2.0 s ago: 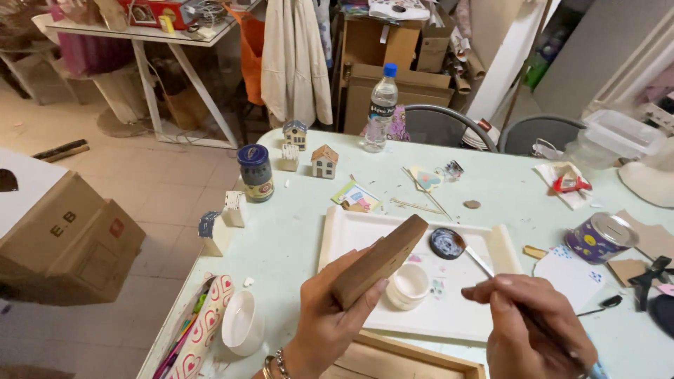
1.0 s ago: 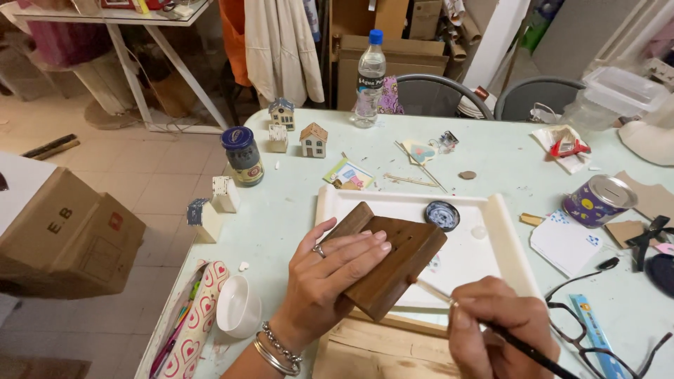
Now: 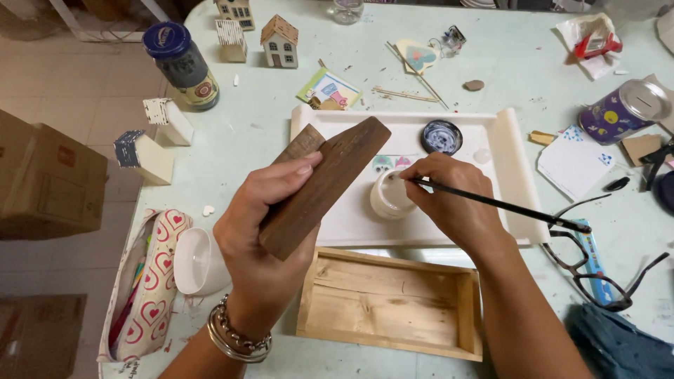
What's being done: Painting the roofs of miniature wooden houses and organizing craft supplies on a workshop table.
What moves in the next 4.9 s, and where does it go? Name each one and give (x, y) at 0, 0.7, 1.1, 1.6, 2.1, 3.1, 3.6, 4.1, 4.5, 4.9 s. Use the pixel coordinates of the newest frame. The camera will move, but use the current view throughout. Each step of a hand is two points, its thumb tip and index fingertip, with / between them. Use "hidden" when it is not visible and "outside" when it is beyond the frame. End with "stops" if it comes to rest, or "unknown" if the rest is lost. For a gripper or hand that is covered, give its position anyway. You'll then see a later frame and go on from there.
dark brown wooden piece: (321, 184) (326, 186) (336, 194) (343, 200) (352, 207) (354, 208) (354, 205) (365, 214) stops
long black paintbrush: (493, 202) (549, 199) (534, 274) (428, 327) (452, 314) (412, 328) (408, 334) (566, 292) (480, 306) (586, 283)
left hand: (314, 201)/(306, 181) (321, 207)/(311, 194) (336, 218)/(327, 204) (349, 230)/(335, 211) (354, 240)/(343, 218) (356, 247)/(344, 216) (355, 236)/(343, 218) (362, 245)/(354, 226) (364, 238)/(356, 219) (365, 239)/(358, 223)
right hand: (412, 185)/(404, 180) (483, 191)/(476, 184) (455, 244)/(450, 231) (410, 310)/(400, 311) (427, 298)/(419, 286) (403, 305)/(393, 321) (391, 321)/(391, 333) (478, 242)/(482, 238) (434, 272)/(442, 269) (483, 225)/(486, 226)

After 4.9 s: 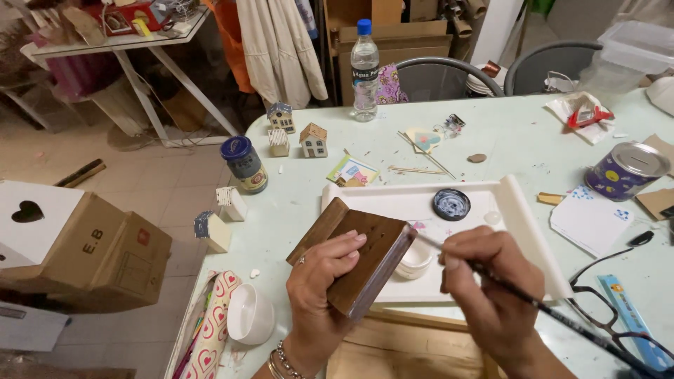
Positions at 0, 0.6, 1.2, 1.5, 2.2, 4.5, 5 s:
dark brown wooden piece: (365, 256) (353, 247) (336, 241) (334, 246) (336, 256) hidden hidden
long black paintbrush: (532, 301) (402, 349) (408, 344) (490, 308) hidden (249, 200) (261, 255)
left hand: (366, 276)/(359, 263) (353, 268)/(349, 253) (336, 257)/(348, 257) (341, 265)/(347, 276) (338, 277)/(325, 257) unknown
right hand: (451, 261)/(454, 262) (391, 340)/(391, 352) (399, 339)/(402, 348) (446, 283)/(450, 280) (535, 247)/(537, 220) (220, 216)/(229, 226) (257, 269)/(273, 237)

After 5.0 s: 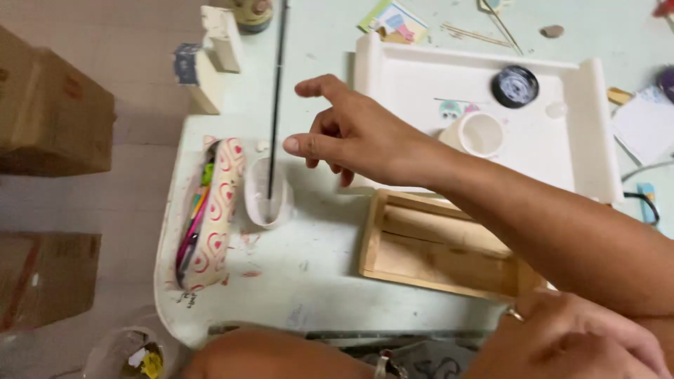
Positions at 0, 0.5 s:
left hand: outside (411, 207)/(388, 181)
right hand: (290, 147)/(300, 101) outside

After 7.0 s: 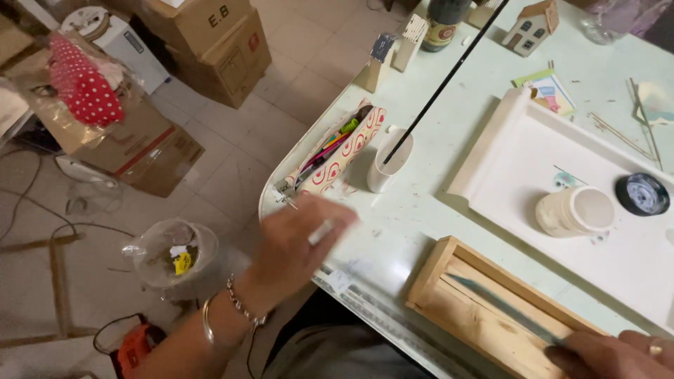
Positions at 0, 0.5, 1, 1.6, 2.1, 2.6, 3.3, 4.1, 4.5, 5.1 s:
heart-patterned pencil case: (335, 152) (277, 136) (318, 243) (300, 250) (317, 242) (334, 248) (359, 259) (374, 265) (378, 265) (360, 254)
long blue-grey file: (505, 307) (486, 283) (460, 248) (314, 250) hidden hidden (355, 247) hidden hidden hidden
left hand: (345, 221)/(349, 221) (263, 175)/(255, 175) (301, 275)/(297, 267) (298, 275)/(280, 264) (321, 276)/(312, 244) (311, 260)/(306, 255) (327, 278)/(328, 269) (355, 280)/(354, 254) (344, 279)/(350, 252) (352, 279)/(351, 256)
right hand: (563, 370)/(553, 338) (637, 329)/(639, 323) (440, 248)/(427, 248) (385, 261)/(348, 244) (350, 248)/(350, 248) (357, 266)/(350, 274) (399, 261)/(383, 260) (408, 293)/(417, 278) (418, 276)/(413, 263) (394, 256)/(400, 268)

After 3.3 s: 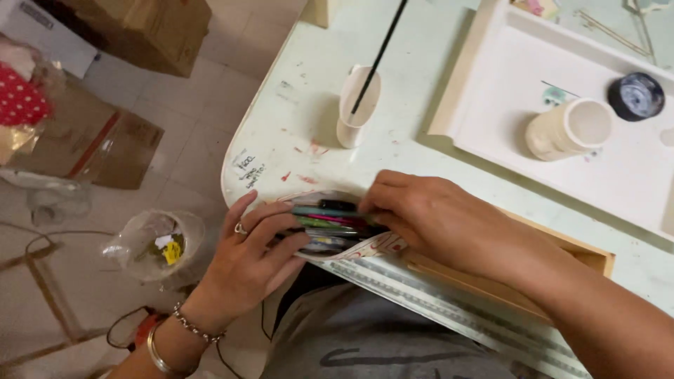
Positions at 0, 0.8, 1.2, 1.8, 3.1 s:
heart-patterned pencil case: (332, 225) (352, 226) (358, 225) (333, 219) (326, 202)
small green illustrated packet: (537, 7) (537, 7) (537, 7) (537, 7) outside
left hand: (306, 248)/(304, 240) (335, 245)/(330, 217) (325, 244)/(327, 215) (332, 244)/(327, 221) (305, 243)/(298, 193)
right hand: (378, 219)/(361, 220) (395, 246)/(402, 228) (404, 226)/(396, 214) (373, 212)/(381, 223) (548, 3)/outside

